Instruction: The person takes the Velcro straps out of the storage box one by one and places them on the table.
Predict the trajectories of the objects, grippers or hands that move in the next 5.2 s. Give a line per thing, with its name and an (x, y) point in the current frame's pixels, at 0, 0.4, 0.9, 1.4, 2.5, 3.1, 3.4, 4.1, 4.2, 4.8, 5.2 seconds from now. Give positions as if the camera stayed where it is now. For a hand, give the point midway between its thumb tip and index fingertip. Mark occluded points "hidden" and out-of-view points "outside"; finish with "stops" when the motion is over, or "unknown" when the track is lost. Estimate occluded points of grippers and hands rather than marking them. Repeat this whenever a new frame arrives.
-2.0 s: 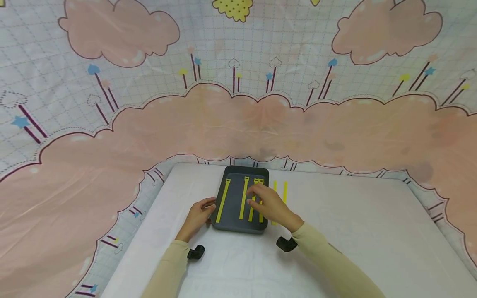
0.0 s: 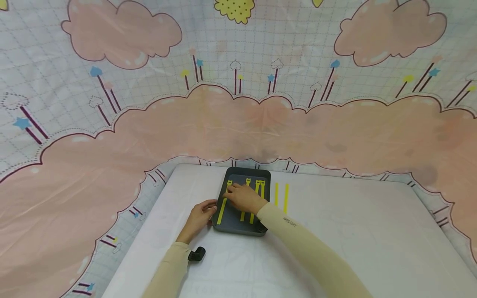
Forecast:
yellow Velcro strap: (224, 202) (225, 202) (227, 203) (229, 205) (229, 203) (234, 198) (237, 197) (241, 196) (242, 195) (249, 193) (253, 192)
right hand: (221, 199) (220, 203) (221, 204) (221, 204) (225, 201) (227, 198) (229, 197) (234, 196) (235, 195) (241, 192) (246, 188)

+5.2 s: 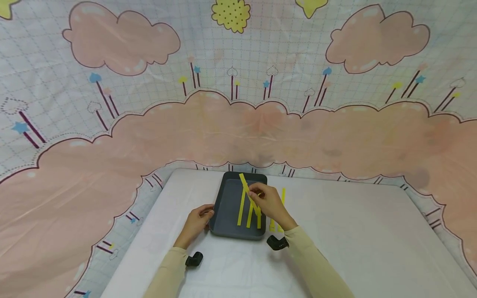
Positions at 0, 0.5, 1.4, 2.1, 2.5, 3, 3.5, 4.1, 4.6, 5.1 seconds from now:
yellow Velcro strap: (250, 195) (256, 195) (273, 198) (285, 202) (290, 203) (292, 205) (293, 207) stops
right hand: (243, 192) (250, 191) (268, 192) (281, 197) (286, 198) (288, 200) stops

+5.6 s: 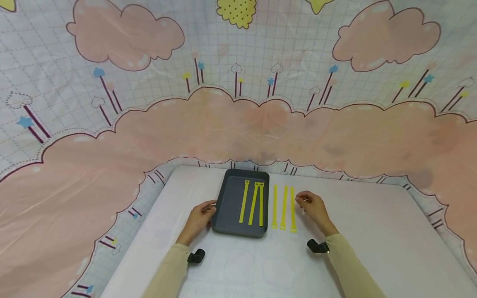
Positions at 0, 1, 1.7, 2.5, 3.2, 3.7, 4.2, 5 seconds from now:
right hand: (291, 197) (284, 196) (276, 199) (260, 206) (248, 206) (239, 205) (237, 203) (234, 201)

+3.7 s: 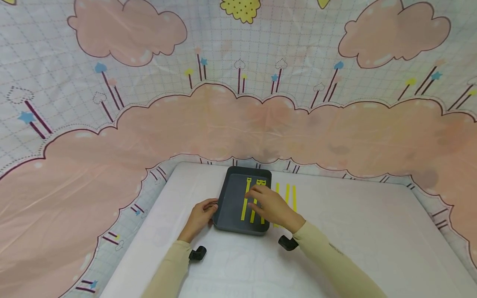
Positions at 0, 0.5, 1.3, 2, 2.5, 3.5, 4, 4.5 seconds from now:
right hand: (242, 203) (239, 201) (236, 199) (236, 197) (236, 197) (234, 199) (232, 196) (237, 191)

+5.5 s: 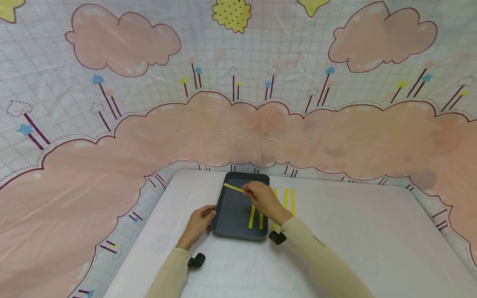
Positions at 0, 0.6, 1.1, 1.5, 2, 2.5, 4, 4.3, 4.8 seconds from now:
yellow Velcro strap: (247, 192) (252, 195) (256, 199) (263, 201) (274, 204) (285, 208) (305, 208) stops
right hand: (238, 192) (243, 191) (250, 193) (258, 196) (269, 199) (280, 202) (300, 202) stops

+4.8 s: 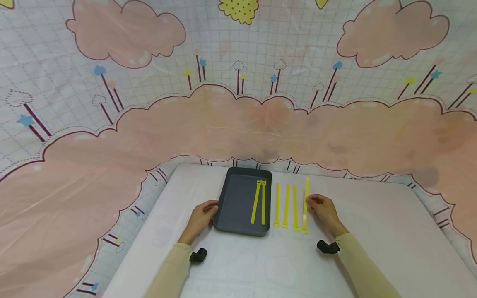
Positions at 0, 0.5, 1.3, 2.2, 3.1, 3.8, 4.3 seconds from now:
right hand: (302, 198) (301, 201) (301, 201) (301, 198) (292, 194) (281, 196) (269, 200)

